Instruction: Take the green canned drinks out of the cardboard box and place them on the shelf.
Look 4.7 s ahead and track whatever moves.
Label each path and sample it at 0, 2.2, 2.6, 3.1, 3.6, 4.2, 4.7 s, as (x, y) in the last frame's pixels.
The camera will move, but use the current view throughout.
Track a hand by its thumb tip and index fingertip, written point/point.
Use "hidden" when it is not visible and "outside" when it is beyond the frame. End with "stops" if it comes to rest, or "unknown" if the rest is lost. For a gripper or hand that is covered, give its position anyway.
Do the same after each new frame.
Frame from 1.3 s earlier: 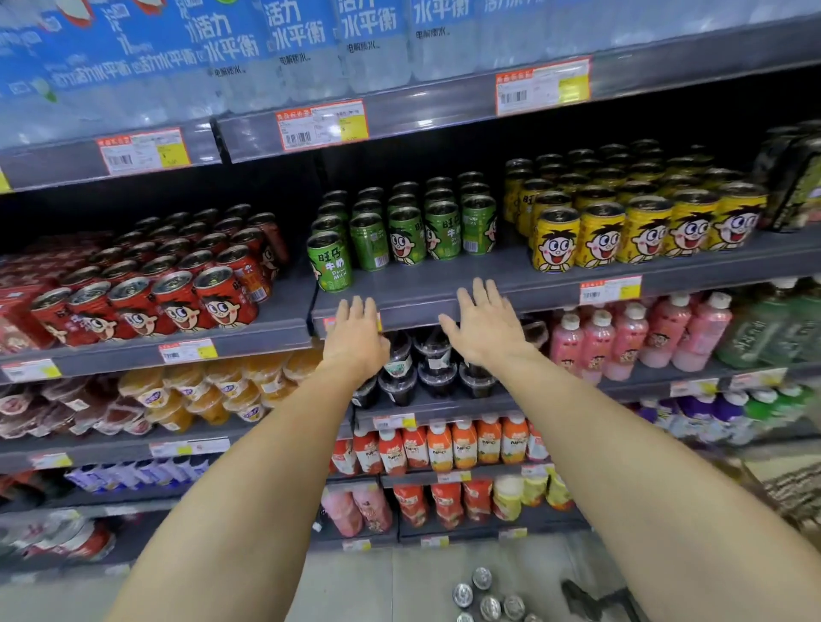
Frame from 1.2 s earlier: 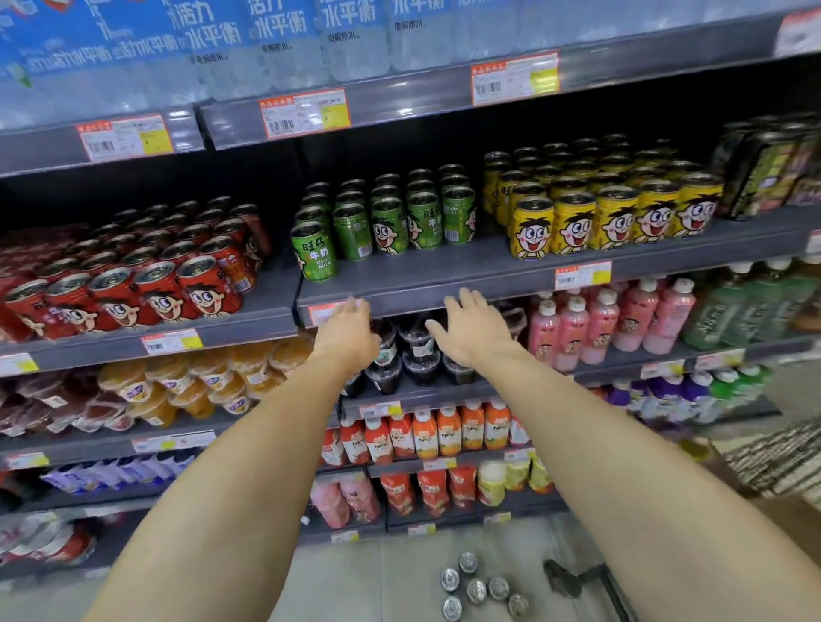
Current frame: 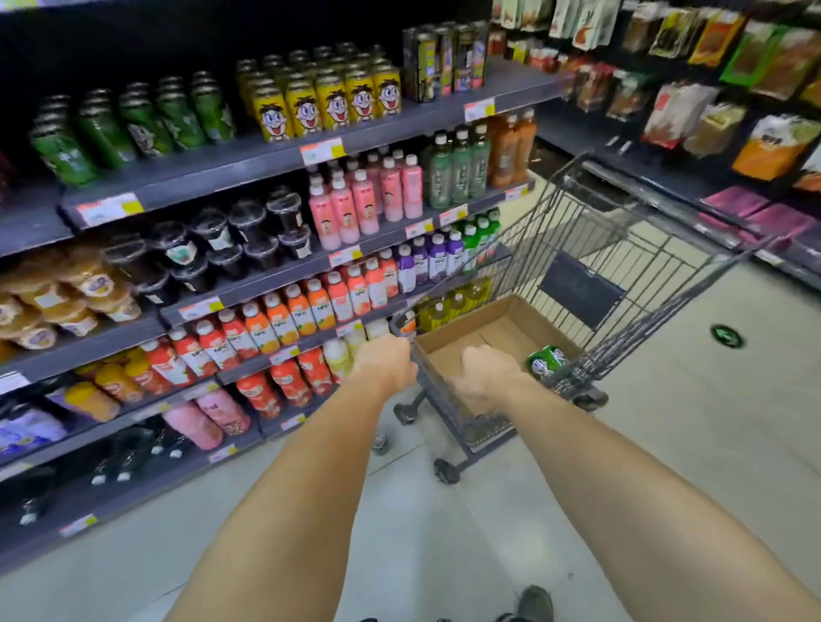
green drink can: (539, 367) (536, 369) (535, 370) (524, 341) (488, 342) (377, 394) (197, 343)
green drink can: (553, 358) (549, 345) (545, 351) (543, 318) (509, 319) (403, 351) (254, 309)
left hand: (410, 357)/(399, 355) (548, 367)/(533, 371) (548, 367)/(526, 371) (543, 341)/(514, 345) (509, 345)/(476, 346) (395, 394)/(350, 396) (232, 349)/(166, 350)
right hand: (449, 372)/(469, 364) (550, 360)/(555, 346) (548, 364)/(547, 352) (543, 335)/(537, 321) (507, 341)/(492, 324) (395, 379)/(373, 340) (240, 333)/(238, 297)

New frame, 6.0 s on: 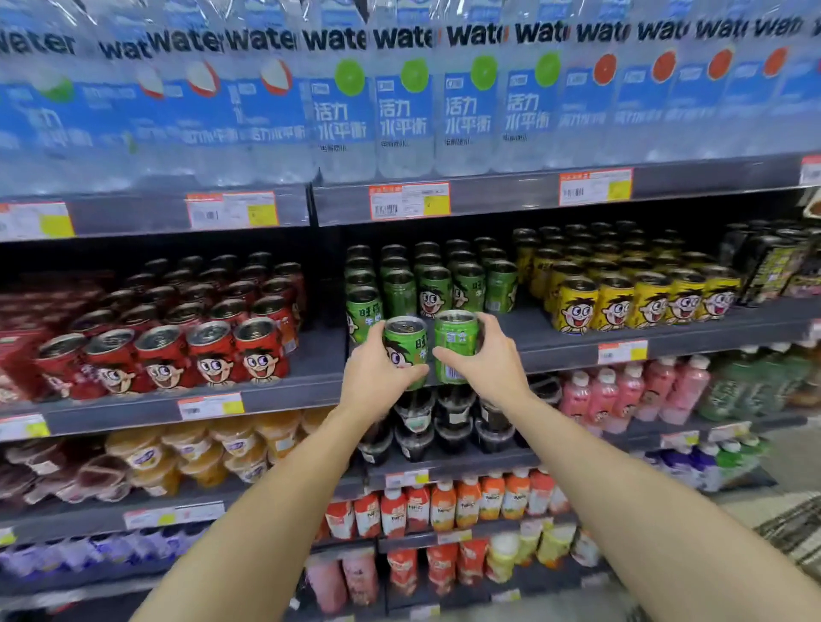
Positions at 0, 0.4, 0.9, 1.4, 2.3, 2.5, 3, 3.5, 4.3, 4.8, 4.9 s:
green drink can: (405, 349) (411, 320) (412, 320) (407, 324) (404, 312) (402, 310) (404, 305) (403, 312) stops
green drink can: (455, 344) (455, 316) (449, 319) (445, 322) (446, 321) (447, 321) (447, 320) (446, 321) (446, 314) (441, 306) (440, 306)
left hand: (428, 363)/(386, 317) (437, 330)/(397, 299) (437, 328)/(400, 299) (432, 336)/(391, 304) (417, 323)/(387, 313) (414, 321)/(384, 309) (415, 320)/(389, 310) (406, 343)/(388, 347) (403, 358)/(388, 361) stops
right hand: (432, 347)/(470, 313) (438, 318)/(472, 285) (436, 323)/(464, 291) (432, 334)/(457, 299) (435, 336)/(459, 296) (434, 336)/(459, 295) (433, 336)/(458, 298) (435, 334)/(459, 300) (441, 322)/(464, 293) (434, 315)/(456, 294) (433, 314)/(454, 294)

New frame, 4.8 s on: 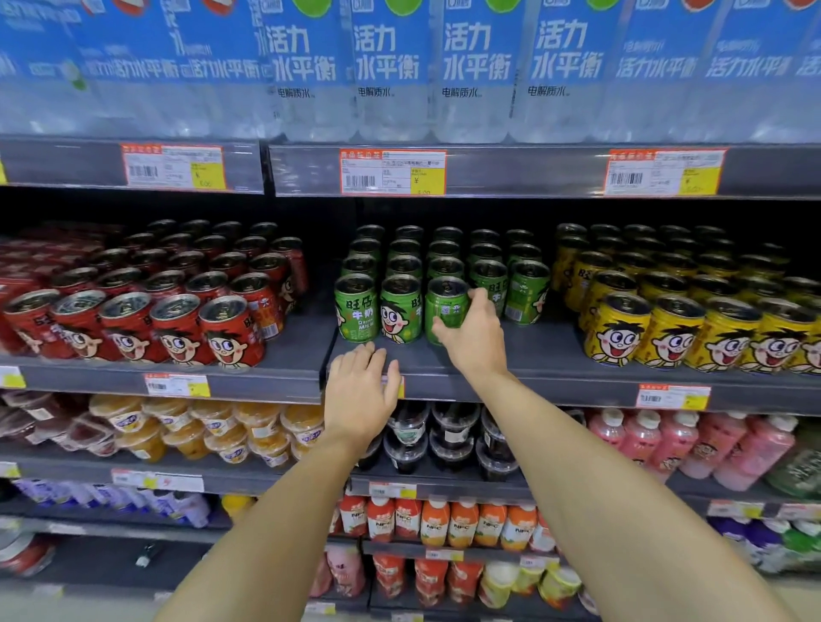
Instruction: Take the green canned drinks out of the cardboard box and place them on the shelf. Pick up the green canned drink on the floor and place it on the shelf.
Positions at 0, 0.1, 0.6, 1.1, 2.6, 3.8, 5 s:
left hand: (388, 364)/(377, 359) (389, 364)/(378, 358) (390, 367)/(378, 367) (392, 355)/(380, 358) outside outside outside
right hand: (435, 317)/(467, 296) (434, 316)/(465, 295) (426, 339)/(462, 324) (429, 362)/(455, 351) outside outside outside

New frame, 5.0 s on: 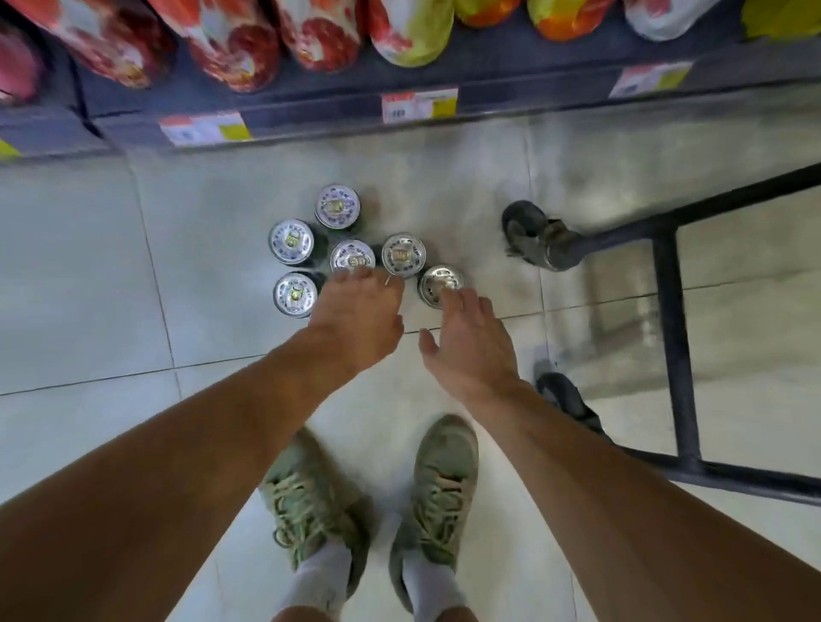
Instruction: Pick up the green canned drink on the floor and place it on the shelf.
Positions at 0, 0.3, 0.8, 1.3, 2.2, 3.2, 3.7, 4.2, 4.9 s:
green drink can: (403, 255) (403, 255) (409, 259) (378, 264) hidden hidden hidden hidden hidden
green drink can: (440, 286) (440, 286) (438, 286) (458, 275) hidden hidden hidden hidden hidden
left hand: (401, 309)/(393, 277) (389, 280)/(412, 221) (388, 272)/(404, 233) (391, 301)/(375, 223) unknown
right hand: (421, 326)/(441, 291) (420, 305)/(447, 253) (426, 307)/(446, 265) (434, 297)/(472, 243) unknown

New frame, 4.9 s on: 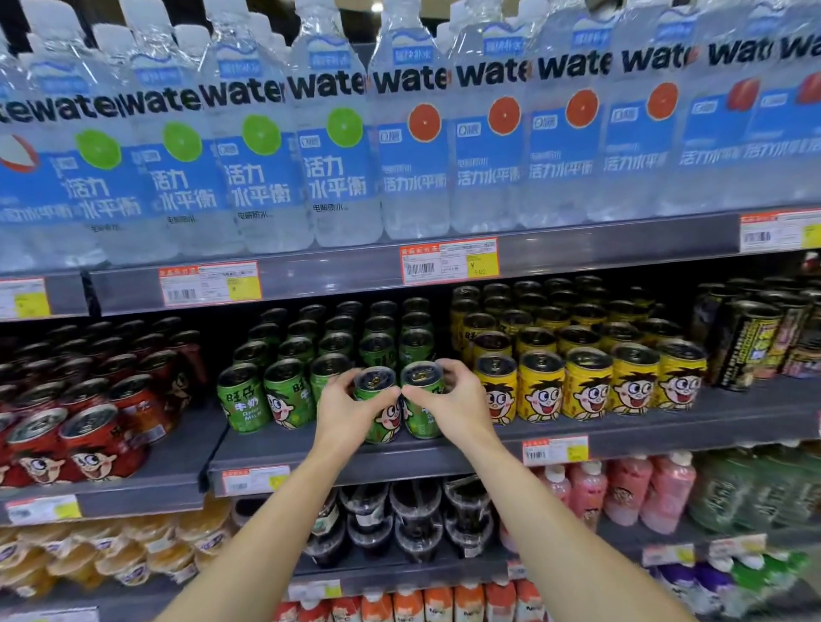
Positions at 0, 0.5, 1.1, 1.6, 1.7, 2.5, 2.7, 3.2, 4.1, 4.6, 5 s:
green drink can: (377, 403) (377, 401) (375, 396) (377, 383) stops
green drink can: (423, 398) (422, 398) (422, 397) (423, 397) (423, 397) (423, 396) (422, 397) (422, 396) (421, 376) stops
left hand: (404, 385)/(371, 371) (397, 399)/(364, 378) (392, 402)/(357, 384) (389, 390)/(352, 376) (389, 389)/(354, 375) (382, 400)/(356, 387) (377, 420)/(360, 430) (374, 432)/(364, 439) (369, 432)/(364, 440) stops
right hand: (404, 386)/(431, 363) (406, 390)/(437, 361) (406, 397)/(439, 368) (407, 398)/(437, 369) (406, 398)/(437, 369) (406, 398)/(438, 369) (406, 397)/(440, 368) (405, 401)/(442, 369) (403, 379)/(438, 353) (403, 399)/(435, 391) (398, 434)/(431, 437)

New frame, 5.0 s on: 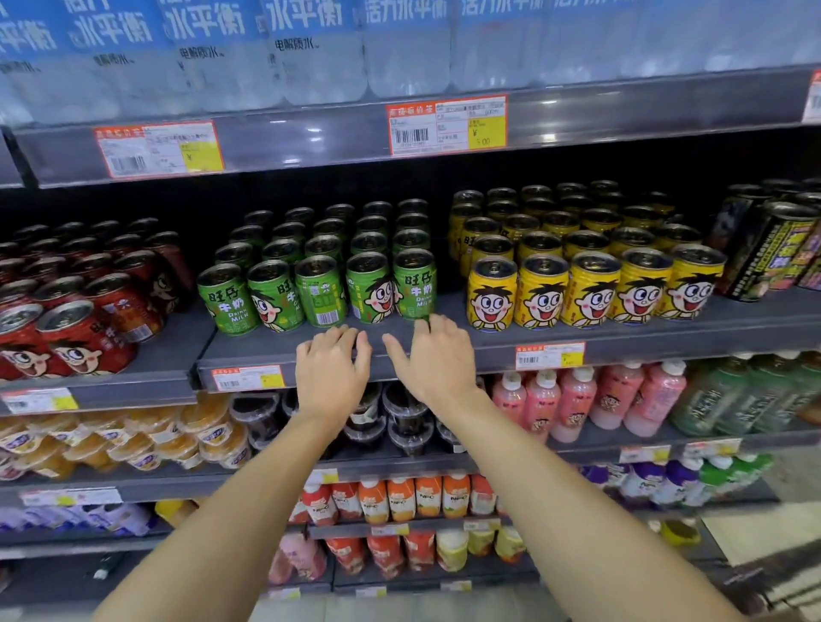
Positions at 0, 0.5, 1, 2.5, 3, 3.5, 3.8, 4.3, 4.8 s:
left hand: (358, 338)/(356, 347) (366, 373)/(351, 329) outside outside outside outside outside outside outside
right hand: (390, 335)/(425, 342) (386, 367)/(412, 322) outside/(382, 593) outside outside outside outside outside outside

